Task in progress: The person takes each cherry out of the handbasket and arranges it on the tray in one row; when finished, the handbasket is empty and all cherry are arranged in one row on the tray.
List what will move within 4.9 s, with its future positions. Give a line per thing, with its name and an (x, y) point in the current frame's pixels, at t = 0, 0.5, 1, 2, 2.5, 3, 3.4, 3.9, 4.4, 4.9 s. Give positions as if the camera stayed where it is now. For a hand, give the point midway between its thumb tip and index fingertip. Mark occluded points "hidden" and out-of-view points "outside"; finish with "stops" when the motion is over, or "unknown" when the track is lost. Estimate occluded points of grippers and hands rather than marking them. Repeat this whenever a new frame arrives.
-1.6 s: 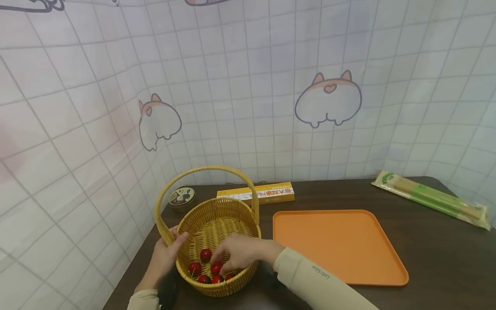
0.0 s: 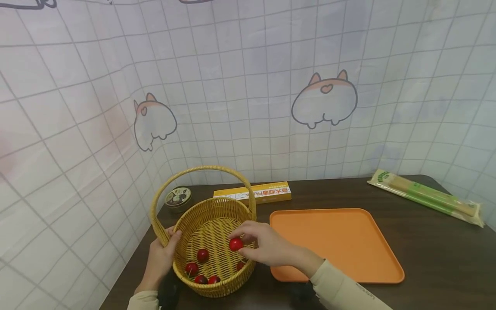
bright red cherry: (236, 244) (255, 233) (281, 219) (281, 236) stops
right hand: (234, 241) (253, 231) (278, 219) (279, 232) (280, 232) (266, 228) (250, 239) (233, 247) (230, 259) (227, 265)

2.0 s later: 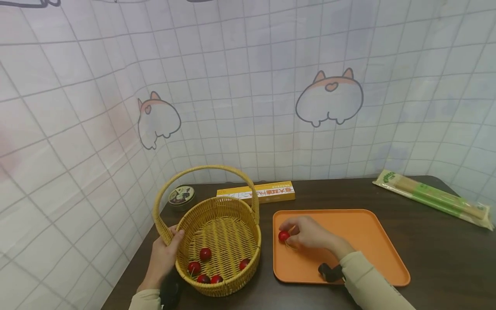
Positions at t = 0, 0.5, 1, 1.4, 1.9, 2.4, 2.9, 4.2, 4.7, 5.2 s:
dark red cherry: (244, 264) (244, 264) (244, 264) (244, 264) (244, 264) (244, 264) hidden (226, 270) (224, 268) (225, 255)
right hand: (282, 232) (283, 232) (269, 228) (252, 239) (236, 246) (233, 259) (229, 265) (224, 267) (221, 265) (222, 254)

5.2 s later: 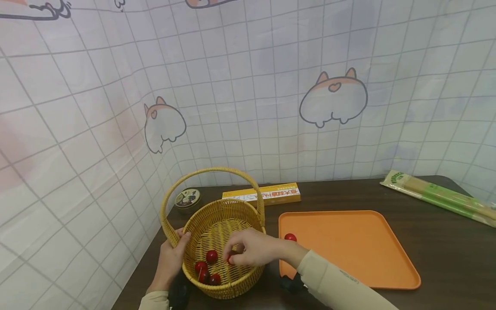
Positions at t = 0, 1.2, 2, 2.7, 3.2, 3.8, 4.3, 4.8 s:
dark red cherry: (231, 257) (285, 231) (307, 228) (309, 235) (309, 237) (304, 239) stops
right hand: (228, 256) (279, 229) (301, 225) (302, 232) (304, 236) (299, 237) (300, 235) (303, 222)

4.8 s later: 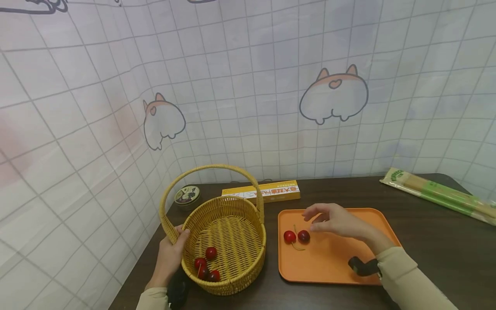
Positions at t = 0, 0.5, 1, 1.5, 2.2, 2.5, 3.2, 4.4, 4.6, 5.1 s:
dark red cherry: (215, 276) (215, 276) (215, 276) (215, 276) (215, 278) (214, 274) (232, 242) (305, 216) (310, 215) (316, 215)
right hand: (303, 220) (270, 229) (219, 248) (212, 259) (216, 275) (214, 272) (231, 239) (300, 216) (305, 215) (311, 215)

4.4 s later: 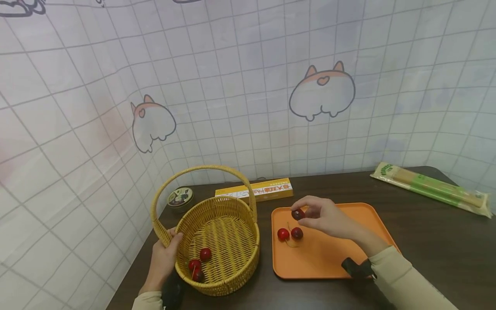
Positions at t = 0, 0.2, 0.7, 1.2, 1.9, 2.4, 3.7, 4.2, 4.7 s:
dark red cherry: (298, 214) (303, 212) (309, 213) (311, 221) (309, 228) stops
right hand: (292, 214) (297, 213) (303, 212) (304, 217) (303, 225) (304, 227) (299, 212) (261, 227) (224, 240)

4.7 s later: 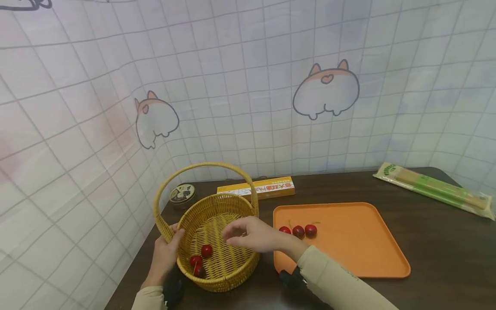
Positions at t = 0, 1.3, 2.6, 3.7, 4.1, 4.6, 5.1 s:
red cherry: (206, 251) (207, 251) (210, 259) (217, 243) (235, 234) (259, 234) (289, 227)
right hand: (225, 236) (203, 248) (210, 258) (215, 240) (233, 234) (256, 233) (285, 227)

